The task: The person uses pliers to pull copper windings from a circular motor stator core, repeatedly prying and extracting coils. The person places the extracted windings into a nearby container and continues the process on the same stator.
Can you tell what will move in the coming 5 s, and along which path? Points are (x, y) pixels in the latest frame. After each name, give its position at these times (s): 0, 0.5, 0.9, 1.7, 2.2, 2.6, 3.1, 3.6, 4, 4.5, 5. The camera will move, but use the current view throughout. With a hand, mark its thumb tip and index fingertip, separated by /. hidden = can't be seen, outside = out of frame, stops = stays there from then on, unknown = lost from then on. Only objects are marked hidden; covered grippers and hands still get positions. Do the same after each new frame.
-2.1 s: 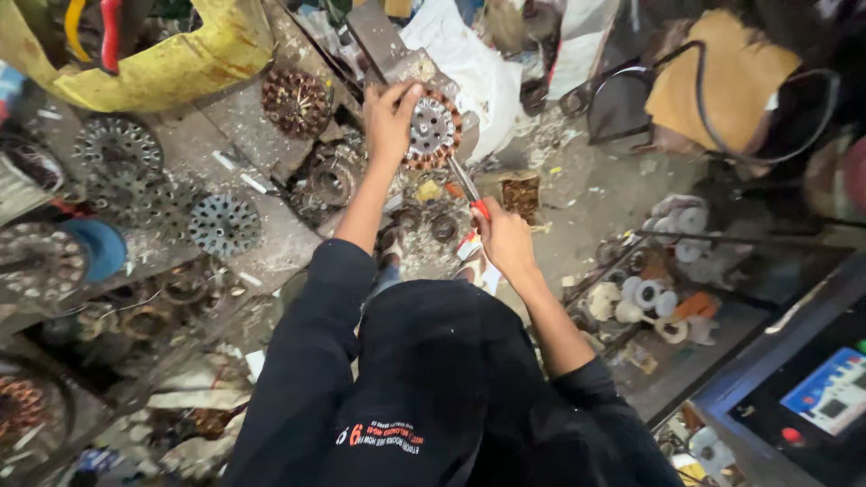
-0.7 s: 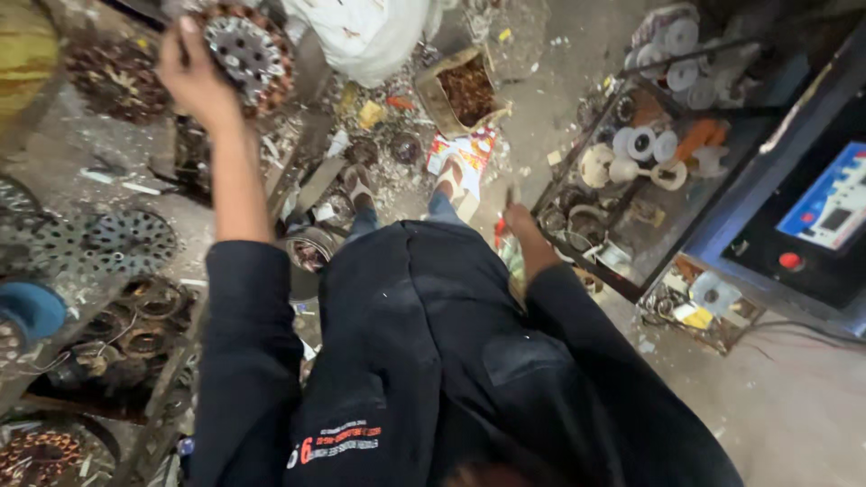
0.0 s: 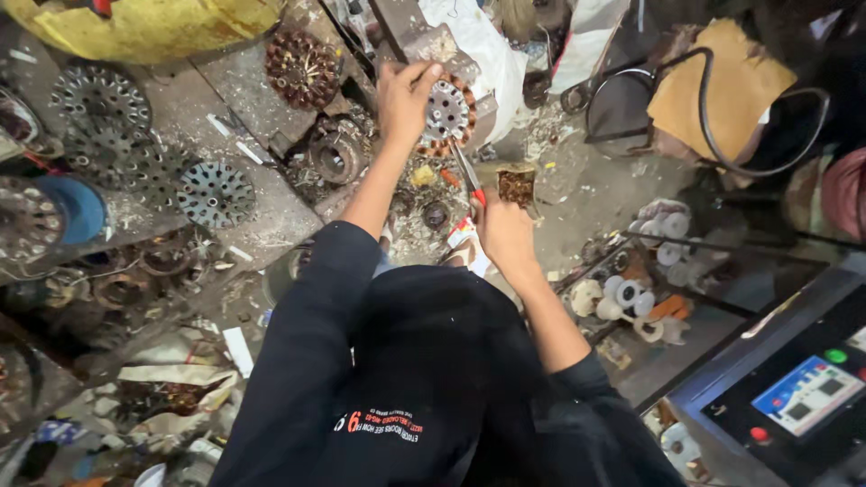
round motor stator with copper windings: (441, 114) (431, 116) (412, 112) (426, 115) (445, 123) (436, 120) (411, 121) (430, 118) (448, 120) (443, 119) (418, 120)
red-handled pliers: (475, 189) (444, 191) (454, 201) (516, 258) (472, 184) (451, 178) (515, 285) (493, 236) (494, 196) (462, 180) (505, 287)
left hand: (441, 62)/(432, 57) (432, 61)/(421, 55) (417, 52)/(407, 50) (437, 64)/(414, 57) (444, 67)/(435, 61) (437, 64)/(432, 59) (418, 65)/(419, 67) (427, 63)/(420, 56) (442, 72)/(434, 67) (433, 65)/(426, 59) (414, 65)/(411, 60)
right hand: (474, 201)/(484, 195) (443, 187)/(434, 191) (455, 209)/(462, 190) (505, 252)/(503, 253) (468, 198)/(467, 199) (450, 184)/(454, 171) (499, 293)/(509, 284) (493, 229)/(497, 227) (496, 207)/(504, 201) (454, 185)/(457, 172) (499, 271)/(506, 260)

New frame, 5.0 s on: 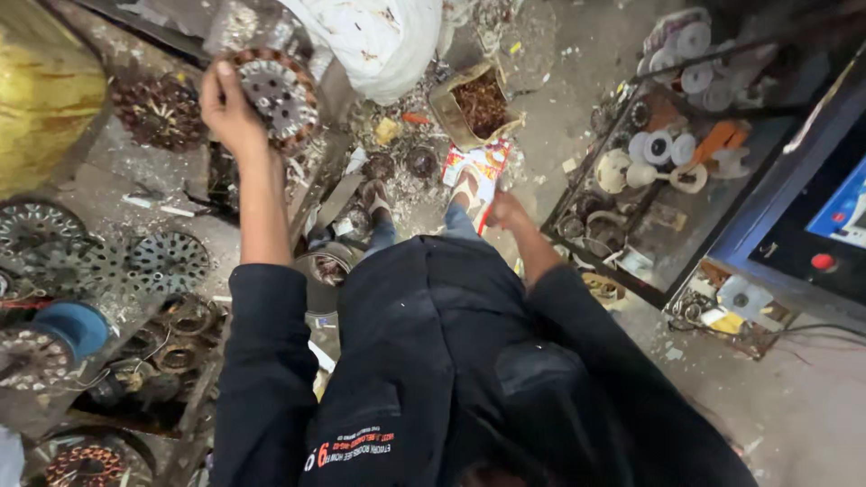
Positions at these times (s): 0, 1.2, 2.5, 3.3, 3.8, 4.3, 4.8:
round motor stator with copper windings: (272, 97) (310, 78) (292, 83) (304, 74) (292, 80) (273, 98) (291, 87)
red-handled pliers: (489, 207) (409, 121) (453, 172) (385, 149) (352, 133) (486, 204) (439, 169)
left hand: (219, 47)/(228, 38) (265, 36)/(268, 30) (243, 26)/(235, 23) (258, 18)/(252, 16) (243, 20)/(241, 25) (222, 30)/(235, 33) (251, 24)/(240, 16)
right hand: (475, 195)/(479, 180) (418, 132)/(421, 118) (449, 168)/(451, 166) (380, 127)/(371, 131) (345, 133)/(350, 130) (473, 195)/(475, 186) (431, 164)/(439, 159)

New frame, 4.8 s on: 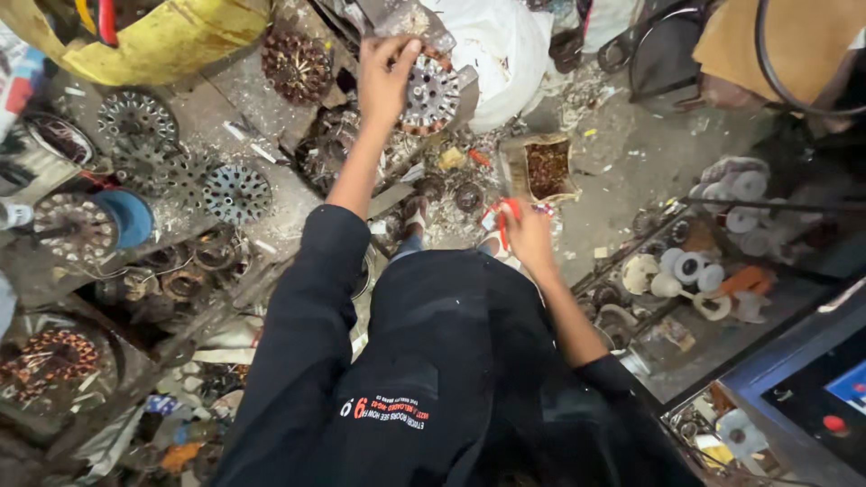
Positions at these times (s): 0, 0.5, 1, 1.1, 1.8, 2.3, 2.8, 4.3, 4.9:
red-handled pliers: (506, 210) (479, 162) (444, 151) (460, 178) (534, 229) (472, 175) (442, 154) (520, 201) (479, 153)
left hand: (421, 31)/(412, 21) (430, 38)/(425, 32) (423, 29)/(414, 26) (420, 29)/(405, 31) (428, 40)/(414, 28) (423, 35)/(418, 27) (416, 37)/(409, 32) (404, 40)/(408, 24) (425, 40)/(422, 37)
right hand: (502, 203)/(508, 201) (479, 179)/(486, 181) (449, 164)/(452, 152) (461, 185)/(466, 166) (520, 226)/(526, 223) (475, 182)/(486, 180) (446, 173)/(451, 158) (514, 199)/(519, 199) (495, 167)/(506, 165)

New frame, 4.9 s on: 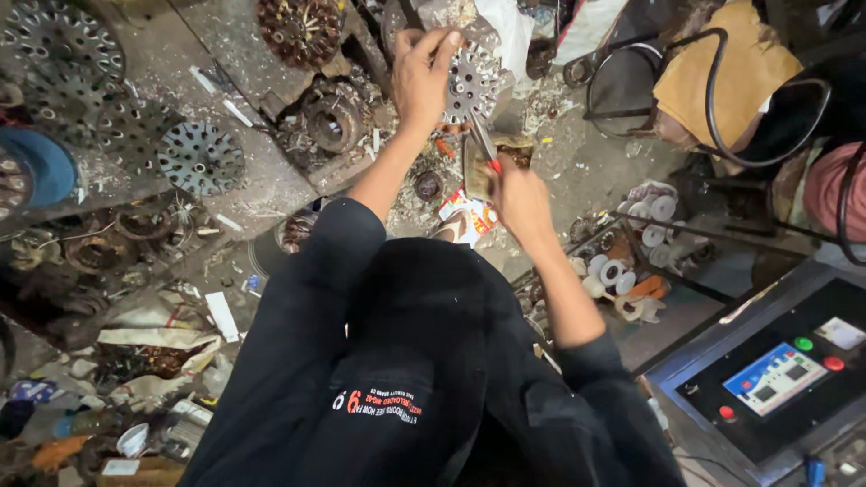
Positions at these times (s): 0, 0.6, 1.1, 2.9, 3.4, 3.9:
round motor stator with copper windings: (461, 82) (444, 84) (441, 75) (441, 69) (411, 67) (411, 71)
red-handled pliers: (490, 157) (472, 186) (514, 295) (484, 170) stops
small flat pale yellow packet: hidden hidden hidden (840, 244) (846, 234) (781, 234)
left hand: (458, 30)/(450, 25) (448, 13)/(442, 15) (417, 13)/(406, 12) (442, 133)/(469, 94) (408, 120)/(443, 83) (410, 121)/(440, 81)
right hand: (493, 170)/(502, 170) (461, 192)/(467, 173) (500, 273)/(503, 275) (510, 181)/(498, 164) (830, 234)/(808, 225) (743, 233)/(745, 231)

